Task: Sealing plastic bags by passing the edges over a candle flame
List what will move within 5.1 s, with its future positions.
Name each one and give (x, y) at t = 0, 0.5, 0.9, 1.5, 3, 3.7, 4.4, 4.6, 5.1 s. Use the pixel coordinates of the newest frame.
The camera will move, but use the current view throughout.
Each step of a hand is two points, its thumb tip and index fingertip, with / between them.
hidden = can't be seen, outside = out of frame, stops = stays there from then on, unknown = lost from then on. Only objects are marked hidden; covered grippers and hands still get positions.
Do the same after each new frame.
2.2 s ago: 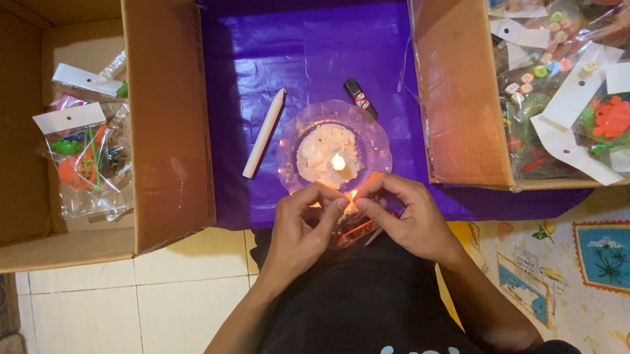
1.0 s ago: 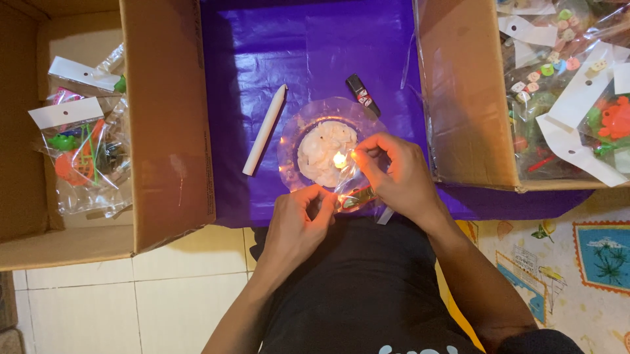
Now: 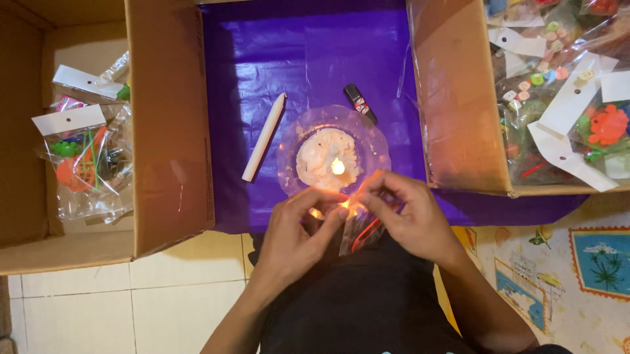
clear plastic bag with white header and red toy skateboard: (362, 229) (363, 228) (366, 225) (369, 214) (330, 213) (340, 214) (342, 212) (353, 211) (346, 213)
left hand: (344, 213)/(345, 201) (316, 230)/(307, 207) (329, 201)/(319, 213) (346, 213)/(339, 228) (303, 177)/(308, 179) (312, 183)/(316, 187) (311, 182)/(313, 185) (325, 177)/(328, 183) (317, 180)/(319, 187)
right hand: (362, 198)/(360, 203) (361, 197)/(367, 208) (366, 194)/(370, 202) (372, 192)/(369, 183) (362, 174)/(359, 179) (367, 175)/(366, 181) (367, 172)/(367, 179) (381, 172)/(379, 179) (377, 174)/(373, 180)

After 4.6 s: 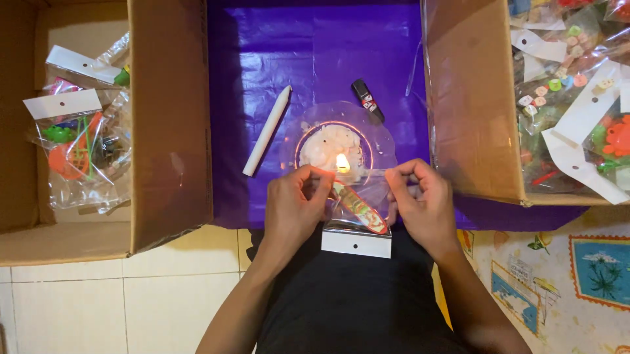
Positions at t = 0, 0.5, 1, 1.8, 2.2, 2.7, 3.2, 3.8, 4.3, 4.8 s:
clear plastic bag with white header and red toy skateboard: (358, 212) (351, 214) (335, 218) (343, 224) (342, 233) (334, 232) (333, 230) (331, 229) (333, 225) (339, 224)
left hand: (332, 177)/(335, 183) (323, 180)/(325, 187) (306, 191)/(311, 198) (345, 216)/(334, 197) (337, 212)/(341, 191) (316, 211)/(314, 181) (283, 185)/(297, 176) (276, 183)/(271, 147) (319, 215)/(319, 209) (313, 216)/(310, 190)
right hand: (388, 174)/(386, 181) (385, 176)/(380, 182) (371, 181)/(366, 192) (364, 201)/(358, 210) (354, 217)/(354, 210) (349, 209)/(347, 207) (351, 211)/(352, 209) (353, 209)/(353, 206) (353, 205)/(351, 202) (363, 203)/(364, 197)

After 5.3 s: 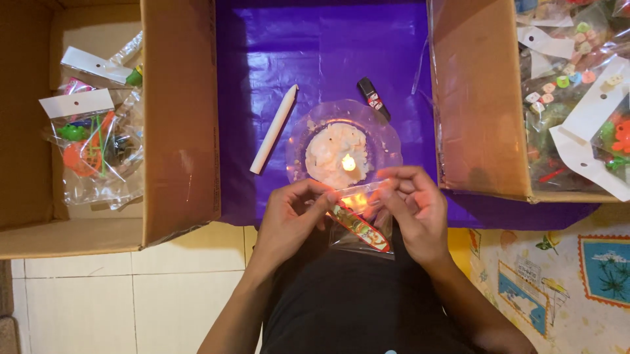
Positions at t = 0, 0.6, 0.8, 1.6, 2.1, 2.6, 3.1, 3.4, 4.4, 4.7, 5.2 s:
clear plastic bag with white header and red toy skateboard: (360, 220) (373, 214) (369, 215) (343, 212) (326, 212) (330, 212) (353, 214) (332, 216) (347, 213) (333, 215) (338, 214)
left hand: (336, 196)/(336, 197) (321, 188)/(323, 193) (338, 195)/(338, 199) (319, 175)/(320, 176) (300, 175)/(300, 178) (304, 177)/(307, 178) (322, 177)/(322, 178) (304, 176)/(306, 180) (319, 175)/(319, 179) (304, 180)/(304, 181) (301, 185)/(303, 190)
right hand: (385, 189)/(382, 178) (390, 173)/(385, 181) (386, 176)/(380, 184) (376, 174)/(369, 180) (359, 171)/(356, 179) (361, 171)/(359, 177) (384, 170)/(380, 182) (366, 173)/(360, 183) (381, 169)/(376, 181) (366, 176)/(363, 182) (369, 173)/(364, 184)

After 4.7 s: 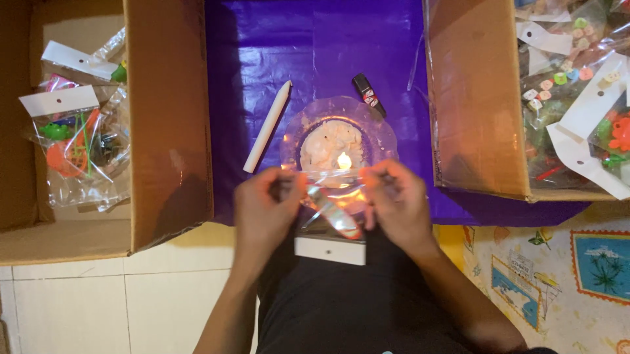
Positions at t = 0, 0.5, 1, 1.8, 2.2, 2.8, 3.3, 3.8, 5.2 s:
clear plastic bag with white header and red toy skateboard: (332, 216) (337, 215) (356, 239) (375, 247) (374, 223) (361, 214) (341, 217) (354, 218) (329, 212)
left hand: (302, 181)/(301, 182) (299, 186)/(301, 191) (351, 216)/(355, 215) (367, 228)/(362, 208) (346, 211)/(348, 211) (335, 182)/(336, 189) (315, 183)/(317, 187) (330, 179)/(331, 183) (305, 180)/(304, 182)
right hand: (365, 175)/(362, 182) (368, 173)/(364, 184) (387, 215)/(378, 214) (375, 208)/(374, 210) (387, 178)/(383, 184) (392, 183)/(388, 197) (374, 186)/(373, 197) (391, 182)/(387, 192) (363, 174)/(358, 183)

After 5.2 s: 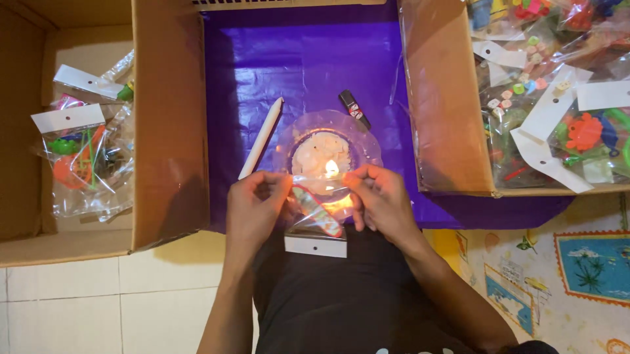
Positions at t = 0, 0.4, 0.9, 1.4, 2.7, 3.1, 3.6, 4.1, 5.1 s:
clear plastic bag with white header and red toy skateboard: (317, 213) (341, 213) (346, 214) (349, 214) (347, 237) (355, 230) (362, 206) (355, 211) (343, 228)
left hand: (294, 183)/(294, 186) (315, 180)/(316, 184) (316, 180)/(316, 183) (319, 180)/(322, 183) (342, 232)/(340, 216) (349, 218)/(349, 213) (344, 210)/(346, 217) (341, 215)/(345, 221) (337, 198)/(333, 192)
right hand: (347, 177)/(344, 186) (373, 177)/(369, 188) (377, 178)/(373, 188) (381, 176)/(376, 186) (352, 224)/(350, 228) (357, 203)/(357, 206) (353, 169)/(352, 173) (346, 174)/(346, 179) (341, 202)/(340, 199)

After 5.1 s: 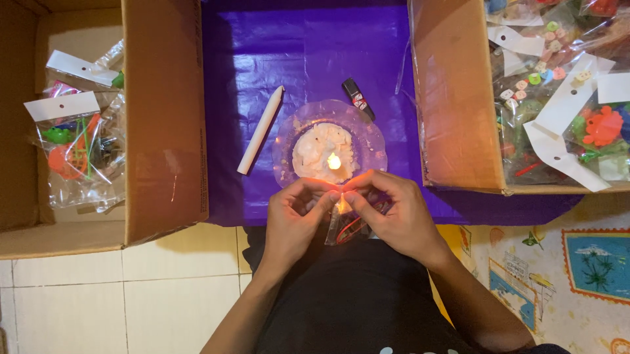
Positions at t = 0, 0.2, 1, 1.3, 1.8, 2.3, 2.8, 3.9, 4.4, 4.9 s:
clear plastic bag with white header and red toy skateboard: (345, 224) (352, 225) (345, 208) (348, 213) (350, 239) (361, 222) (316, 222) (346, 210) stops
left hand: (340, 193)/(336, 187) (341, 198)/(339, 192) (336, 196)/(337, 208) (337, 207)/(339, 219) (346, 203)/(347, 198) (338, 212)/(336, 216) (297, 183)/(302, 190) (324, 172)/(325, 183) (322, 180)/(326, 190) (316, 181)/(320, 186)
right hand: (344, 198)/(343, 194) (348, 192)/(348, 192) (346, 178)/(344, 177) (349, 184)/(350, 183) (352, 206)/(353, 207) (368, 189)/(362, 194) (345, 186)/(345, 189) (379, 169)/(377, 181) (383, 168)/(381, 181) (381, 166)/(378, 177)

